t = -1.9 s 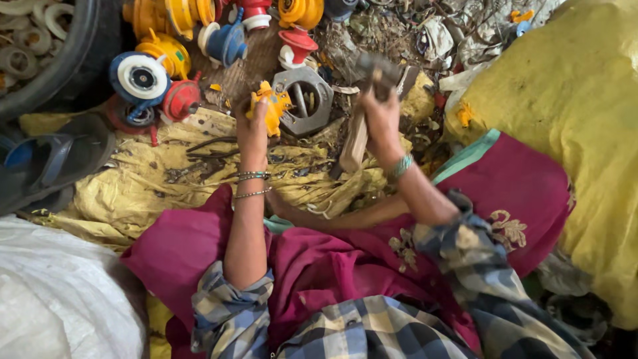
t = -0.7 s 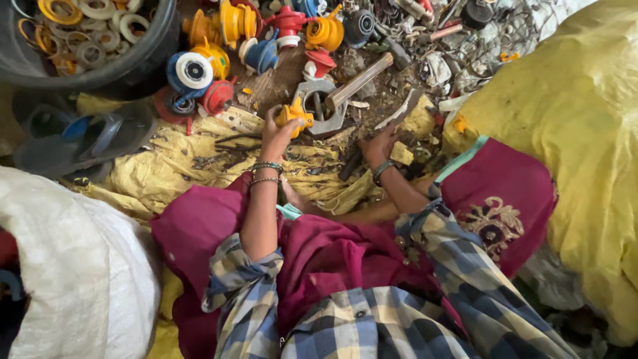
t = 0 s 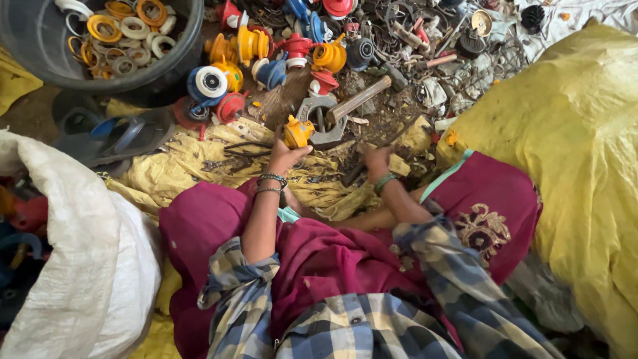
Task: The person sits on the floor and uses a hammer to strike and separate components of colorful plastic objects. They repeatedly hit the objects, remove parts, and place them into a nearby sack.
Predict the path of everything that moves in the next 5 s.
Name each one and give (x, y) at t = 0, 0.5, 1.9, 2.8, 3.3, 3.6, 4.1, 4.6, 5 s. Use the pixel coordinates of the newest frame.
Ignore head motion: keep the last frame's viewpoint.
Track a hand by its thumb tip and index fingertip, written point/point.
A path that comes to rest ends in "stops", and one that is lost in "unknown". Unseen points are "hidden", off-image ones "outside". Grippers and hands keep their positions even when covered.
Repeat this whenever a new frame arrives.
yellow gas regulator body: (297, 133) (294, 140) (294, 151) stops
curved metal sickle knife: (387, 147) (383, 111) (311, 123) (305, 121) (307, 122) (300, 132) (308, 121) stops
left hand: (316, 141)/(285, 111) (312, 161)/(276, 128) (305, 173)/(278, 146) (305, 175)/(277, 147) (298, 148)/(290, 165) (300, 148)/(294, 163) (303, 148)/(295, 157) (303, 148)/(292, 166) (302, 150)/(289, 167)
right hand: (366, 133)/(386, 133) (373, 141)/(369, 144) (327, 165)/(335, 164) (327, 164)/(333, 160) (324, 162)/(332, 162) (324, 169)/(329, 164) (327, 163)/(334, 163) stops

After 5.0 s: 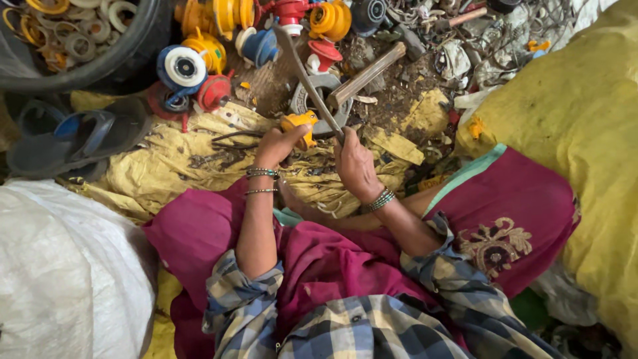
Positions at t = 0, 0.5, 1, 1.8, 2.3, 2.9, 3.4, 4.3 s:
curved metal sickle knife: (313, 93) (313, 100) (306, 103) (308, 99) (310, 102) (308, 104) (306, 107) (326, 86)
left hand: (307, 127)/(294, 143) (294, 112)/(296, 130) (277, 107)/(290, 130) (277, 101)/(297, 125) (276, 102)/(296, 125) (270, 105)/(289, 107) (275, 108)/(293, 116) (306, 123)/(305, 120)
right hand: (336, 144)/(344, 138) (333, 143)/(342, 138) (328, 146)/(337, 142) (333, 144)/(338, 136) (333, 140)/(339, 134) (339, 135)/(334, 153) (329, 143)/(335, 138) (343, 134)/(352, 125)

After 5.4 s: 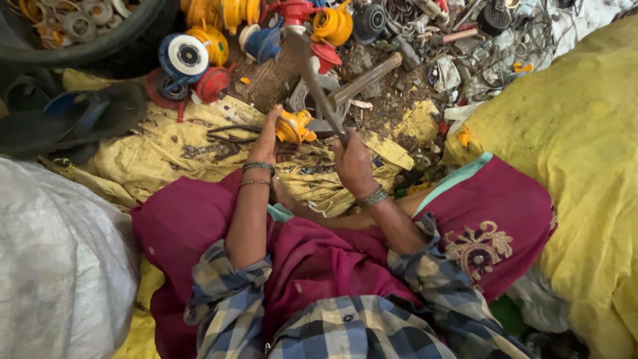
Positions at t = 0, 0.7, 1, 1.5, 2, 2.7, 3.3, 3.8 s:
curved metal sickle knife: (319, 95) (325, 91) (305, 104) (319, 90) (306, 104) (321, 87) (324, 84) (321, 91)
left hand: (278, 106)/(298, 129) (273, 102)/(295, 115) (269, 103)/(294, 115) (285, 105)/(294, 115) (284, 101)/(296, 108) (283, 107)/(294, 125) (290, 116)/(292, 121) (300, 135)/(279, 115)

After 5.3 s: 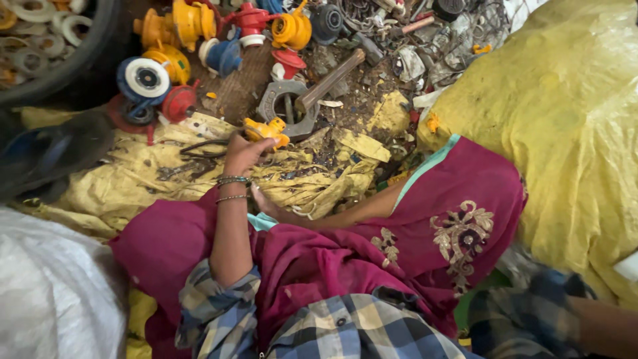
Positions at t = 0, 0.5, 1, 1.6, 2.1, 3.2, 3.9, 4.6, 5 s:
yellow gas regulator body: (266, 133) (270, 129) (272, 131) (268, 131) (267, 131) (236, 107) (258, 119) (273, 122) (268, 121)
curved metal sickle knife: hidden hidden (315, 89) (311, 88) (287, 95) (350, 111) (349, 117) (354, 123) (300, 94)
left hand: (276, 141)/(270, 136) (279, 139)/(264, 123) (277, 134)/(261, 129) (252, 117)/(268, 128) (253, 117)/(270, 140) (229, 108)/(229, 105) (255, 106)/(243, 114) (291, 136)/(258, 111) (283, 135)/(248, 117)

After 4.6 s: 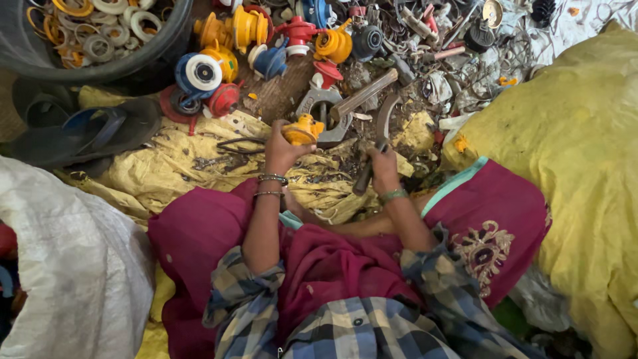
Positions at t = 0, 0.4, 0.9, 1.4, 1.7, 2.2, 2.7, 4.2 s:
yellow gas regulator body: (302, 131) (297, 128) (298, 129) (302, 130) (302, 130) (297, 133) (301, 117) (296, 132)
curved metal sickle knife: (380, 140) (333, 106) (310, 122) (354, 111) (354, 90) (343, 117) (400, 141) (390, 130)
left hand: (318, 145)/(289, 118) (309, 143)/(279, 123) (308, 144)/(279, 131) (312, 146)/(282, 131) (312, 140)/(283, 129) (304, 146)/(277, 128) (318, 133)/(294, 107) (267, 121)/(283, 130)
right hand: (369, 141)/(369, 144) (342, 158)/(352, 139) (331, 163)/(339, 153) (351, 158)/(357, 145) (362, 145)/(373, 131) (352, 157)/(364, 140) (393, 137)/(390, 141) (371, 80)/(372, 89)

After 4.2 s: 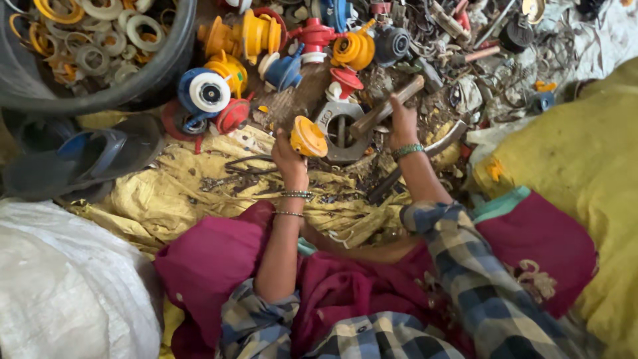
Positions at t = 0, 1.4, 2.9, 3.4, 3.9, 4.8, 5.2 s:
yellow gas regulator body: (306, 138) (330, 130) (327, 131) (315, 136) (313, 137) (313, 131) (313, 115)
hammer with wooden handle: (386, 107) (392, 161) (506, 141) (411, 150) (375, 177) (350, 178) (350, 178)
round yellow regulator cap: (312, 135) (339, 132) (398, 117) (398, 117) (398, 117) (415, 100) (352, 109)
left hand: (275, 126)/(292, 135) (307, 115)/(309, 137) (307, 116)/(307, 126) (310, 126)/(308, 110) (310, 129)/(302, 111) (295, 115)/(310, 110) (279, 112)/(296, 116)
right hand: (390, 81)/(390, 89) (381, 190)/(392, 172) (467, 192)/(460, 169) (403, 160)/(406, 164) (360, 190)/(381, 183) (432, 88)/(419, 81) (351, 105)/(347, 92)

